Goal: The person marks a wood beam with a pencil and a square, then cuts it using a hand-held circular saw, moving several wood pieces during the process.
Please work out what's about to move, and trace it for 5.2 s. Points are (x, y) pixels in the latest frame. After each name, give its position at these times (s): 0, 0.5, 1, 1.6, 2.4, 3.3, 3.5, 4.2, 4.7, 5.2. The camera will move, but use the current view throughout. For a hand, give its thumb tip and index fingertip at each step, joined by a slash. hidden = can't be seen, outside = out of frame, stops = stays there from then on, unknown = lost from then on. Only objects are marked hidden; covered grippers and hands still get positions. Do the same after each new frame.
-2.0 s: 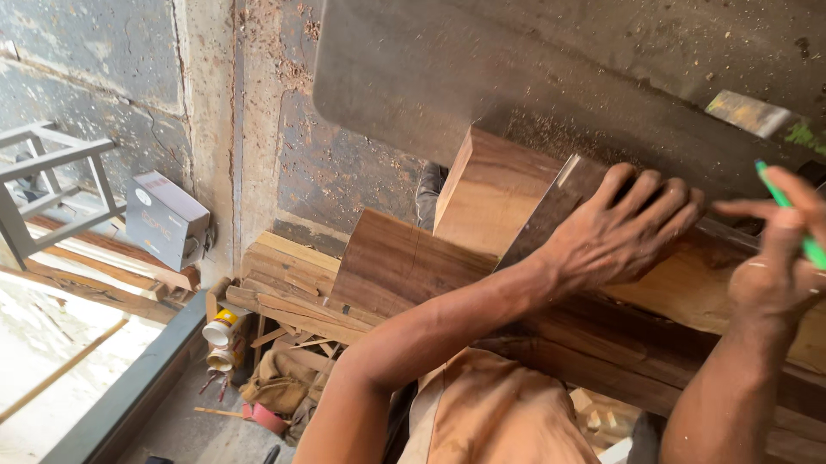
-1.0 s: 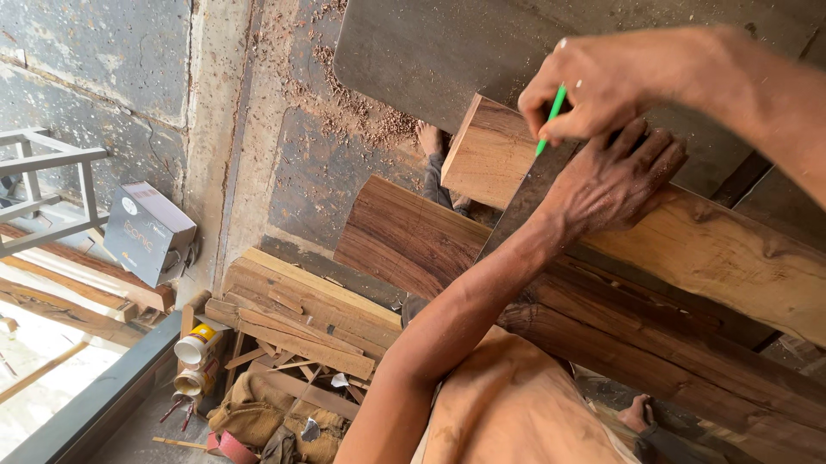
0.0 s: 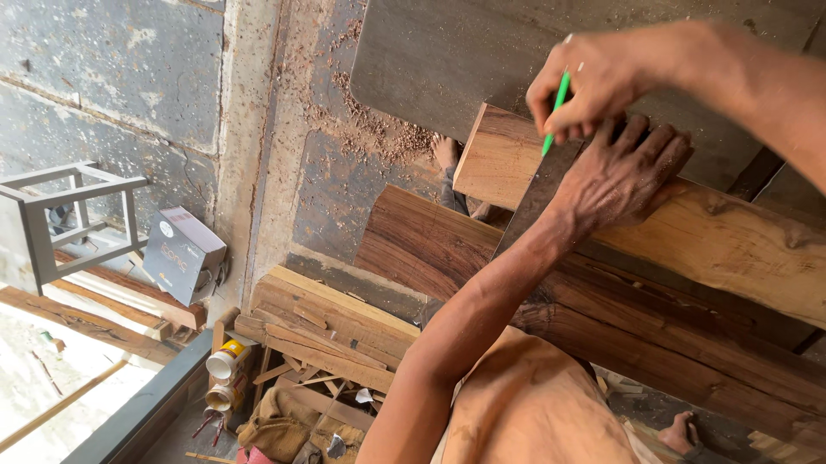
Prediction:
green pencil: (556, 112) outside (656, 269) outside (658, 15) (669, 66) stops
metal try square: (542, 191) (550, 161) (668, 279) outside outside stops
L-shaped wooden marking gauge: hidden hidden outside outside outside (580, 89) (599, 130) (568, 167) (564, 165) (580, 179)
left hand: (677, 188)/(676, 136) (688, 172)/(679, 129) (692, 265)/(708, 201) (433, 175)/(430, 147) (447, 172)/(436, 162) (453, 191)/(450, 172) (469, 200)/(452, 175) (482, 195)/(460, 165) (497, 197)/(457, 155) (493, 190)/(461, 168)
right hand: (547, 133)/(555, 136) outside/(796, 196) (626, 278)/(637, 247) outside (671, 19)/(676, 6) unknown

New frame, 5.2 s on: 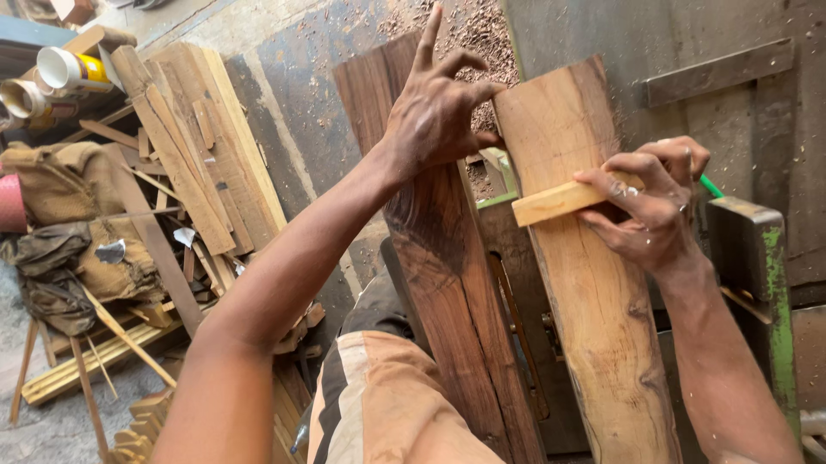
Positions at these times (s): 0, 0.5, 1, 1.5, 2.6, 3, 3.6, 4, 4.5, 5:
L-shaped wooden marking gauge: (572, 197) (555, 109) (549, 108) (543, 93) (710, 85) outside (306, 436) (314, 435) outside outside
left hand: (505, 138)/(504, 89) (508, 132)/(504, 89) (515, 131)/(496, 87) (513, 144)/(489, 96) (502, 145)/(463, 126) (495, 127)/(501, 77) (630, 349)/(677, 270) (616, 448)/(659, 392) outside/(616, 445) outside
right hand: (566, 213)/(581, 177) (560, 142)/(567, 105) (557, 128)/(565, 91) (553, 114)/(559, 78) (714, 128)/(754, 93) outside (311, 440)/(303, 430) (319, 442)/(307, 425) outside outside

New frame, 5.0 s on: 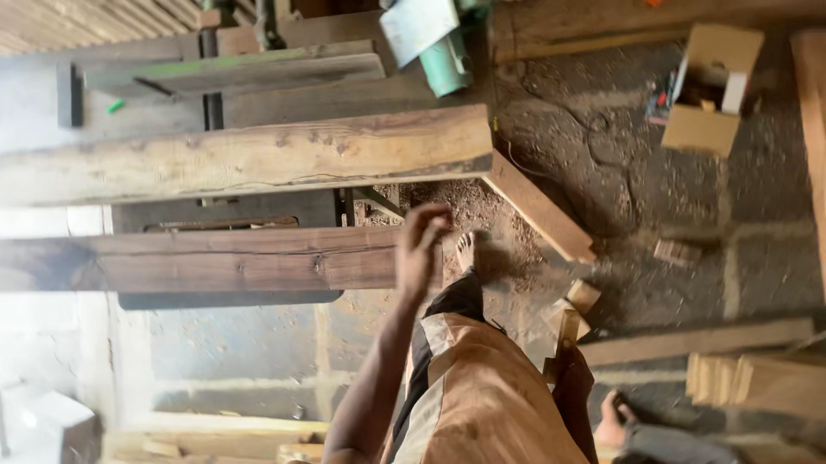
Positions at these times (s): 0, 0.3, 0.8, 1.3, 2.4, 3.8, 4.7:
L-shaped wooden marking gauge: (565, 338) (630, 247) (561, 136) (479, 141) (472, 146) (443, 150) (380, 47)
left hand: (439, 214)/(442, 204) (483, 174)/(469, 190) (473, 169)/(469, 171) (449, 194)/(451, 173) (448, 192)/(451, 176) (447, 190)/(452, 179) (447, 186)/(440, 182)
right hand: (571, 342)/(564, 343) (627, 257)/(629, 250) (574, 145)/(568, 123) (490, 128)/(470, 121) (480, 142)/(463, 132) (462, 147)/(441, 134) (389, 42)/(382, 49)

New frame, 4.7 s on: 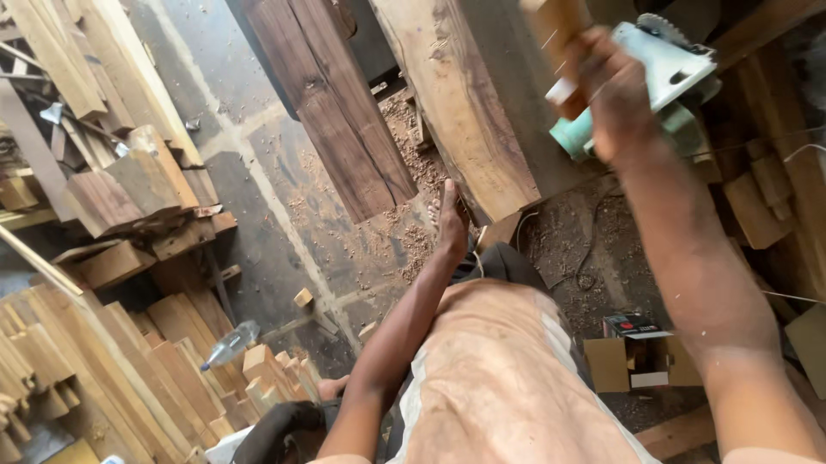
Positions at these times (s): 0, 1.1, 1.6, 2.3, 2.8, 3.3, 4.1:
L-shaped wooden marking gauge: (563, 45) outside outside hidden hidden hidden hidden
green hand-held circular saw: (656, 88) (656, 88) (656, 88) (768, 187) (804, 292) outside (567, 343)
left hand: (449, 183)/(455, 170) (476, 185)/(437, 157) (470, 191)/(443, 162) (467, 188)/(435, 161) (469, 191)/(436, 154) (457, 259)/(452, 236) (444, 359)/(447, 353)
right hand: (572, 53)/(565, 46) outside (694, 139)/(645, 149) (806, 221)/(783, 218) (759, 315)/(743, 315) outside (623, 310)/(619, 298)

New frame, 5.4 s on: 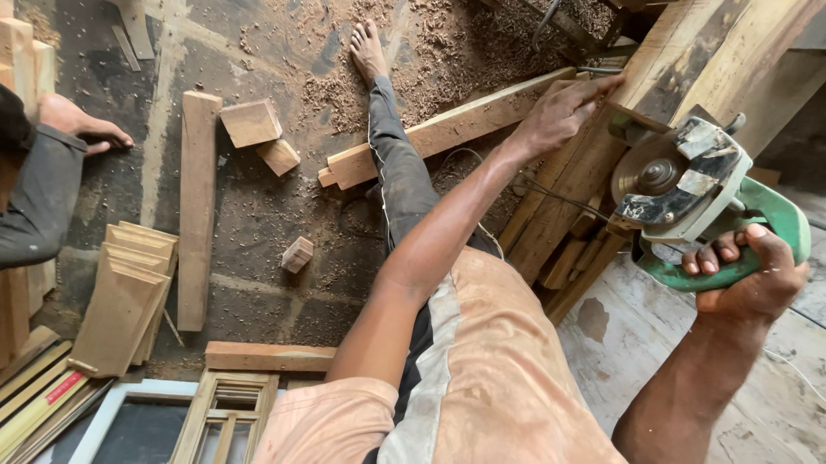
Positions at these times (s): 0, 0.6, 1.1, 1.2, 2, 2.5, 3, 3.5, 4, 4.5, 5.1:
green hand-held circular saw: (703, 200) (699, 187) (710, 179) (709, 180) (729, 156) (741, 137) (753, 130) (759, 121) (763, 113) (766, 111) (769, 109)
left hand: (592, 103)/(620, 77) (607, 95)/(618, 82) (618, 88)/(619, 82) (617, 88)/(618, 82) (623, 91)/(620, 75) (628, 89)/(618, 72) (630, 90)/(621, 70) (630, 89)/(621, 72) (632, 86)/(621, 73) (634, 86)/(622, 76) (622, 89)/(618, 83)
right hand: (754, 236)/(747, 249) (751, 227)/(745, 238) (758, 222)/(753, 234) (760, 219)/(755, 232) (782, 199)/(774, 215) (797, 186)/(785, 205) (807, 176)/(795, 199) (812, 168)/(803, 188) (821, 160)/(810, 178) (823, 156)/(813, 177) (818, 153)/(812, 174)

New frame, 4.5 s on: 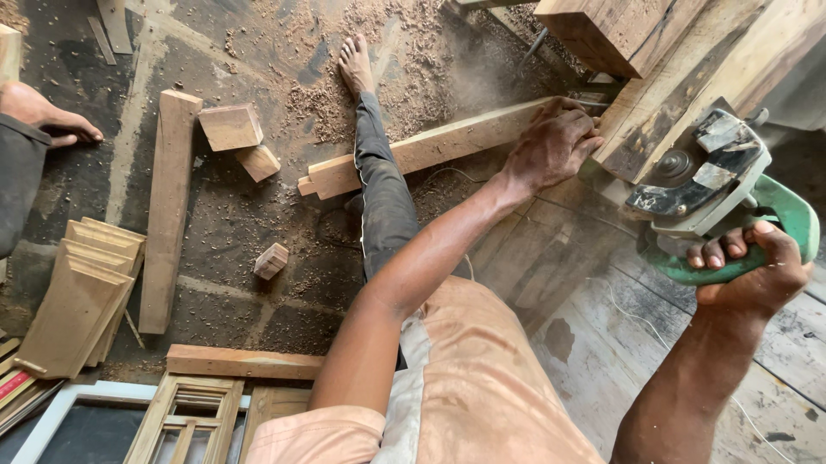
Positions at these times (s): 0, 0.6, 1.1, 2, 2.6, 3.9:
green hand-held circular saw: (716, 184) (717, 184) (687, 228) (672, 287) (671, 264) (670, 242)
left hand: (602, 144)/(593, 132) (592, 144)/(589, 137) (496, 121)/(519, 115) (341, 193)/(341, 184) (350, 203)/(352, 198) (537, 151)/(573, 120)
right hand: (762, 232)/(752, 249) (757, 229)/(752, 247) (720, 264)/(714, 274) (712, 314)/(703, 327) (714, 299)/(707, 315) (714, 290)/(706, 307)

